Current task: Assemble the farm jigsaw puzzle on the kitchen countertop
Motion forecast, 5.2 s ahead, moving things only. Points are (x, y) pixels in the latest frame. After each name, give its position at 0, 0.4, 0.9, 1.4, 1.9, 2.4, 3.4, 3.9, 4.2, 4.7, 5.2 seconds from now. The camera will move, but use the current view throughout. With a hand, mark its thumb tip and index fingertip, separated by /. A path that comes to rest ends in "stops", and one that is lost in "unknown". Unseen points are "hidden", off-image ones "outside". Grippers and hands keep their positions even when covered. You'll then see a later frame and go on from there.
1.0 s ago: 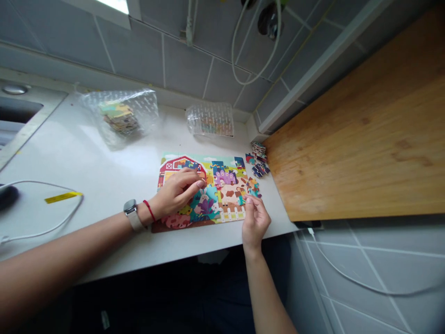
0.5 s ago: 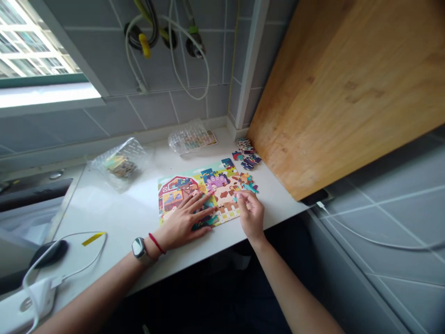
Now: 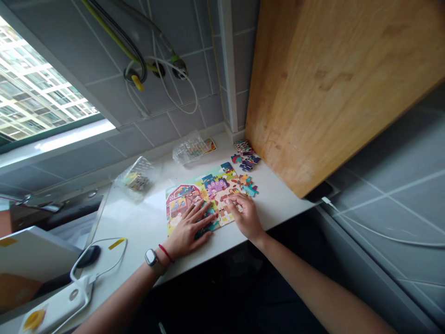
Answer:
dark navy puzzle piece with straight edge: hidden (249, 211) (248, 211) (249, 208) (255, 200) (245, 197) (244, 198) stops
left hand: (209, 231)/(217, 213) (207, 230)/(214, 217) (232, 192)/(234, 187) (246, 164)/(250, 157) (242, 166)/(248, 151) (234, 162)/(230, 154) (238, 162)/(244, 160) (228, 156)/(230, 149) (237, 154)/(236, 148) (239, 165)/(239, 156) (245, 167)/(242, 159)
right hand: (228, 200)/(224, 205) (240, 209)/(233, 210) (241, 211)/(237, 218) (241, 208)/(240, 217) (247, 195)/(244, 203) (248, 192)/(241, 187) (246, 195)/(239, 190) (246, 195)/(242, 192) (245, 196)/(247, 195) stops

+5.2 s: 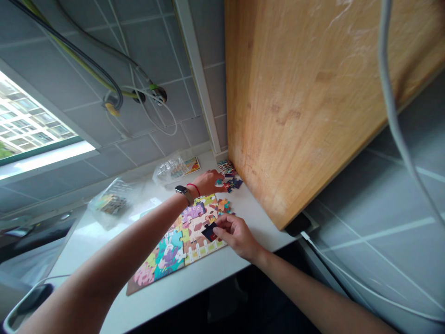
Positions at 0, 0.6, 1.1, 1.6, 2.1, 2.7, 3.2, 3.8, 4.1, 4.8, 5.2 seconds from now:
dark navy puzzle piece with straight edge: (210, 232) (214, 226) (222, 213) (203, 255) (210, 251) (210, 254) (207, 259) (164, 248) (155, 232) (160, 240) (160, 241)
dark navy puzzle piece with red patch: hidden (224, 186) (203, 215) (194, 283) (198, 280) (201, 283) (196, 291) (142, 281) (139, 252) (142, 257) (142, 256)
left hand: (225, 190)/(224, 181) (226, 191)/(227, 183) (204, 207)/(205, 206) (193, 274)/(198, 271) (197, 268)/(201, 267) (197, 271)/(202, 271) (194, 284)/(197, 280) (130, 272)/(142, 256) (128, 252)/(133, 240) (127, 265)/(132, 227) (129, 267)/(135, 229)
right hand: (212, 229)/(215, 228) (215, 225)/(215, 209) (224, 213)/(227, 211) (193, 258)/(199, 245) (200, 255)/(203, 243) (201, 257)/(203, 248) (195, 274)/(196, 250) (138, 256)/(141, 245) (135, 232)/(136, 228) (141, 258)/(132, 246) (140, 258)/(133, 244)

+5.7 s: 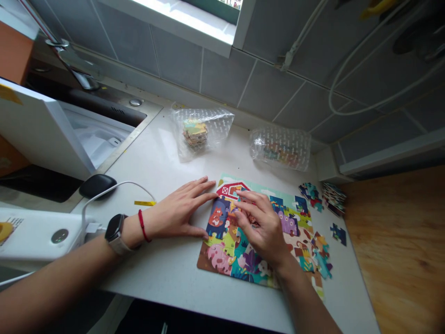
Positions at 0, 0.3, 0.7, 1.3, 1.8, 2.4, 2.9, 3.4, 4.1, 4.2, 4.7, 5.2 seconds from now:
light blue and white patterned puzzle piece: hidden hidden hidden hidden (332, 191) (332, 194) (338, 196) (274, 202) (272, 194) (272, 197) (260, 207) (253, 209)
left hand: (208, 237)/(219, 195) (208, 239)/(220, 192) (216, 202)/(218, 185) (249, 200)/(250, 197) (244, 205)/(245, 205) (245, 205)/(245, 202) (244, 206)/(245, 201) (228, 193)/(246, 193) (238, 206)/(247, 206) (238, 205)/(248, 205) (242, 204)/(244, 201) (241, 203)/(241, 201)
right hand: (239, 212)/(231, 204) (292, 192)/(284, 189) (273, 191)/(268, 188) (351, 207)/(343, 198) (330, 194)/(329, 186) (336, 203)/(337, 195) (346, 203)/(343, 189) (281, 213)/(281, 191) (278, 201)/(287, 193) (279, 202)/(289, 187) (267, 204)/(271, 197) (260, 198)/(265, 207)

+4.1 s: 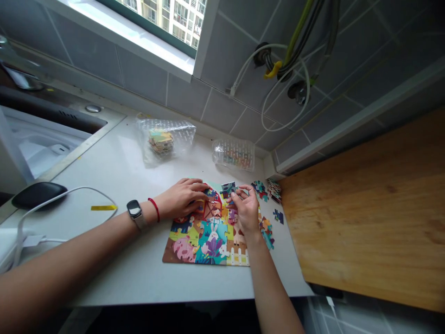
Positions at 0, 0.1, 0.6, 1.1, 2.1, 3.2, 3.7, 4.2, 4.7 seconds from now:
light blue and white patterned puzzle piece: (228, 190) (229, 192) (220, 202) (215, 205) (272, 193) (281, 220) stops
right hand: (231, 193)/(239, 187) (231, 194)/(240, 183) (223, 197)/(228, 192) (219, 194)/(224, 201) (282, 191)/(278, 190) (277, 189)/(277, 187) (288, 198)/(285, 191) (275, 191)/(275, 187) (272, 195)/(273, 187)

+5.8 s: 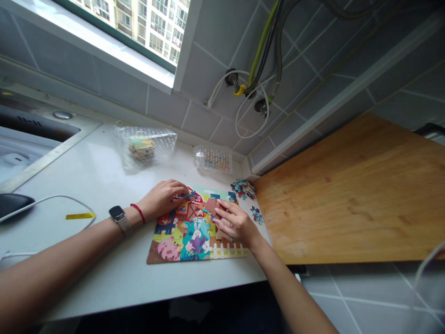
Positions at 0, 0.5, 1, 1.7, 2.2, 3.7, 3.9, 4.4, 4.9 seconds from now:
reddish-brown puzzle piece: (211, 206) (193, 200) (220, 218) (193, 200) (191, 200) (232, 240) (215, 215) (190, 203) (212, 195)
left hand: (189, 199)/(189, 196) (186, 196)/(186, 194) (187, 197)/(186, 197) (185, 195)/(184, 195) (183, 194)/(187, 195) (188, 211)/(191, 198) stops
right hand: (218, 220)/(212, 211) (194, 215)/(191, 206) (215, 227)/(213, 215) (192, 208)/(186, 201) (190, 210)/(185, 202) (230, 248)/(228, 230) (214, 224)/(213, 210) (200, 213)/(198, 197) (215, 193)/(216, 184)

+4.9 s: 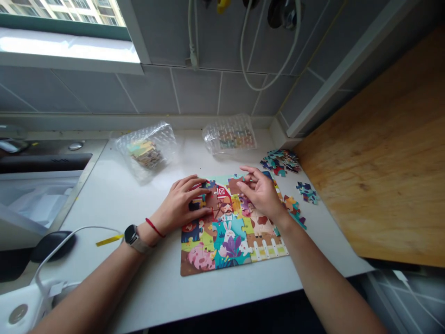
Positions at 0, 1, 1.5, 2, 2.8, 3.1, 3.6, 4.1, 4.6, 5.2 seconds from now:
reddish-brown puzzle piece: (236, 186) (212, 183) (217, 199) (224, 199) (224, 201) (227, 199) (230, 192) (224, 201) (221, 201) (214, 197)
left hand: (211, 210)/(211, 192) (206, 198)/(208, 192) (209, 203)/(212, 207) (211, 209)/(213, 202) (214, 212)/(216, 204) (214, 212)/(216, 203) (204, 195)/(211, 184) (198, 198)/(211, 196) (206, 211)/(213, 196) (203, 196)/(213, 183)
right hand: (238, 182)/(238, 169) (227, 211)/(212, 187) (228, 201)/(228, 186) (230, 196)/(231, 193) (227, 195)/(228, 194) (231, 192)/(228, 186) (237, 189)/(229, 182) (229, 194)/(229, 192) (228, 195)/(229, 192) (219, 205)/(213, 202)

